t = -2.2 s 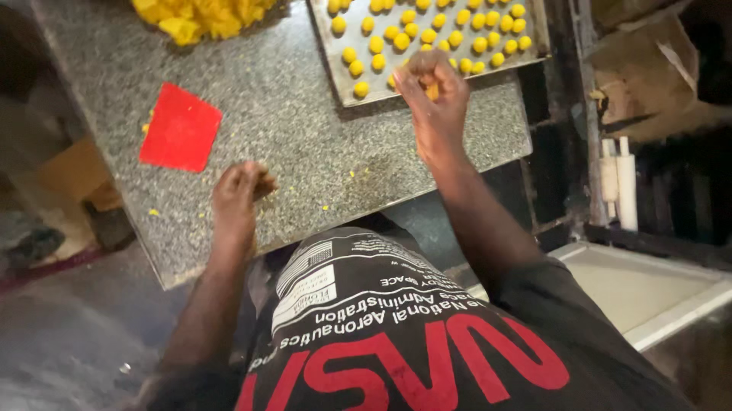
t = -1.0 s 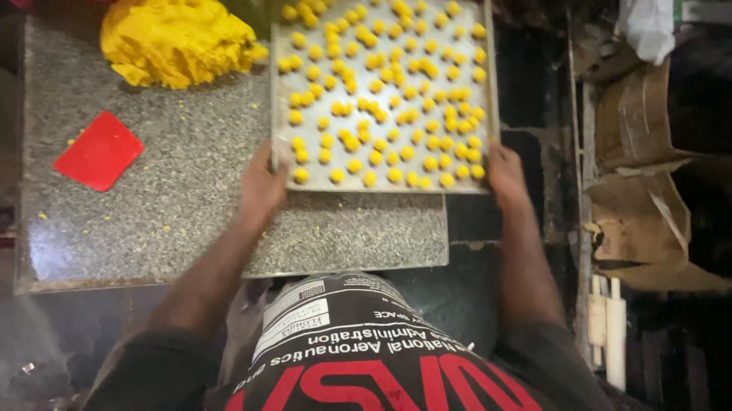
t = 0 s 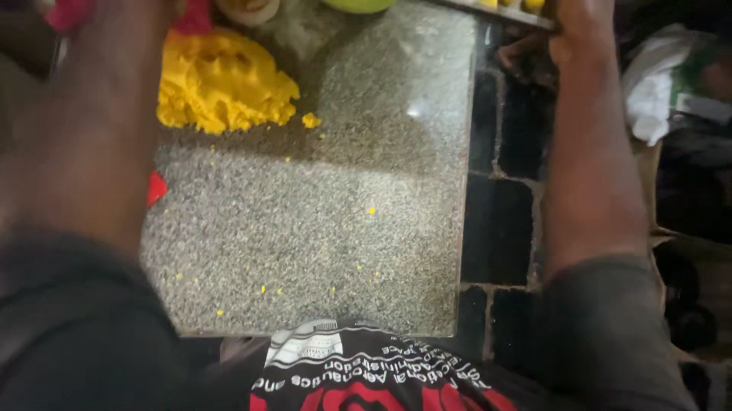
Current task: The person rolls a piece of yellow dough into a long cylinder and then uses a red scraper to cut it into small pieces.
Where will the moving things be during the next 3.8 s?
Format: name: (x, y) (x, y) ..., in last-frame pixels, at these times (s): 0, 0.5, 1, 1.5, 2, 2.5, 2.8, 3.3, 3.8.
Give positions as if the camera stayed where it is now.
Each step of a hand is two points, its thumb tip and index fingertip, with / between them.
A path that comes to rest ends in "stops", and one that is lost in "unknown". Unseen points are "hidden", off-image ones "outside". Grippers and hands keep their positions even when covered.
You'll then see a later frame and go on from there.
red plastic scraper: (156, 187) (156, 187) (233, 183) (391, 227) (530, 175) (536, 185) stops
large portion of yellow dough: (223, 103) (223, 103) (223, 103) (223, 103) (223, 103) (363, 138) (356, 138) (377, 174) (390, 154)
right hand: (552, 9)/(550, 22) (551, 68)/(528, 78) (377, 242)/(376, 232) (397, 241)/(415, 222) (513, 192)/(519, 189) (398, 172)/(424, 147) (409, 169)/(424, 146) (431, 221)/(441, 200) (393, 193)/(429, 154)

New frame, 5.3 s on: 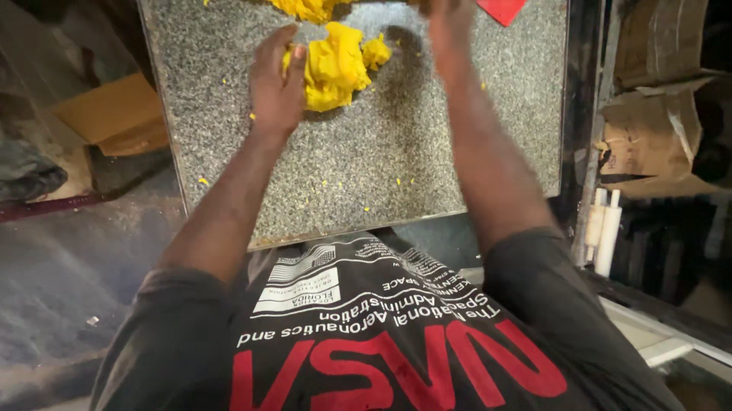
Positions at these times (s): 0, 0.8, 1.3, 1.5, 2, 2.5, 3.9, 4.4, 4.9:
large portion of yellow dough: (329, 69) (369, 191) (360, 80) (367, 130) (349, 197) (342, 99) (359, 138) (366, 137) (365, 113)
left hand: (305, 54)/(296, 32) (394, 193)/(382, 157) (366, 80)/(354, 87) (363, 173)/(348, 132) (361, 205)/(341, 170) (362, 135)/(333, 101) (375, 146)/(352, 106) (371, 150)/(360, 108) (371, 122)/(343, 88)

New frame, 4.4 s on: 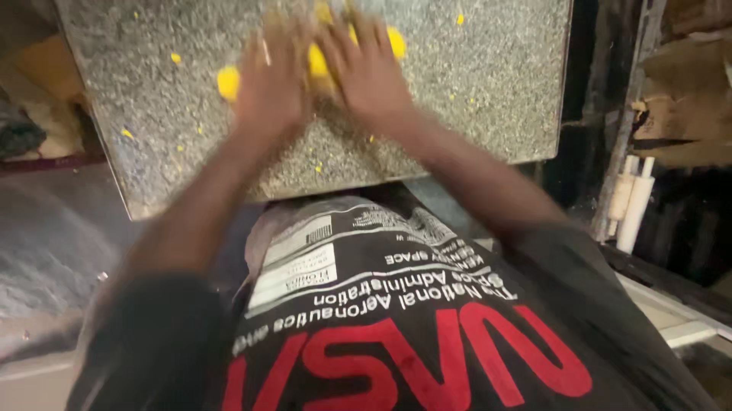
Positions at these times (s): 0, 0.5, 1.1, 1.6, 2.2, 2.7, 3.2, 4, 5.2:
large portion of yellow dough: (315, 63) (312, 31) (328, 77) (342, 115) (309, 95) (287, 83) (315, 92) (348, 60) hidden
small lump of yellow dough: hidden hidden hidden hidden hidden (361, 141) outside stops
left hand: (320, 79)/(305, 22) (316, 39)/outside (300, 88)/(264, 39) (365, 100)/(342, 67) (229, 56)/(230, 34) (346, 100)/(335, 86) (252, 43)/(248, 44) (349, 36)/(343, 23) (309, 50)/(311, 55)
right hand: (316, 81)/(318, 28) (332, 38)/outside (368, 82)/(396, 28) (337, 157)/(338, 84) (352, 148)/(361, 70) (358, 154)/(368, 133) outside (346, 91)/(361, 23) unknown

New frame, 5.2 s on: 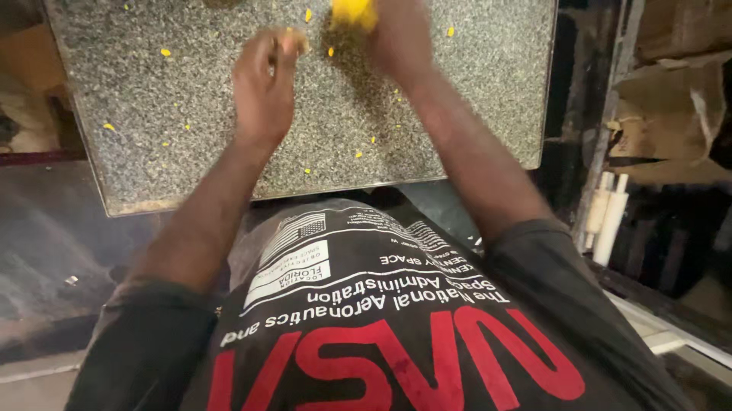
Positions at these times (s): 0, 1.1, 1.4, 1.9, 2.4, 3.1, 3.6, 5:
large portion of yellow dough: hidden (339, 41) (372, 73) (353, 43) (333, 13) (347, 82) hidden (354, 49)
left hand: (290, 40)/(292, 46) (351, 18)/(334, 10) (362, 116)/(334, 64) (354, 85)/(332, 42) (341, 38)/(330, 3) (367, 104)/(340, 63) unknown

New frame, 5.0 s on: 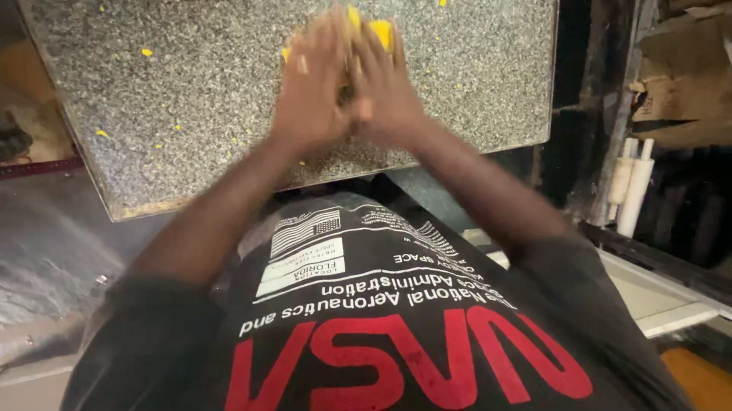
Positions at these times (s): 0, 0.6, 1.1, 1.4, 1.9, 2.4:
large portion of yellow dough: (349, 43) (339, 128) outside (351, 67) (347, 118) outside
left hand: (367, 107)/(342, 35) (363, 126)/(327, 81) unknown
right hand: (350, 116)/(350, 50) (331, 158)/(329, 95) (332, 37)/outside (368, 137)/(371, 88) (335, 156)/(333, 95) (324, 43)/outside

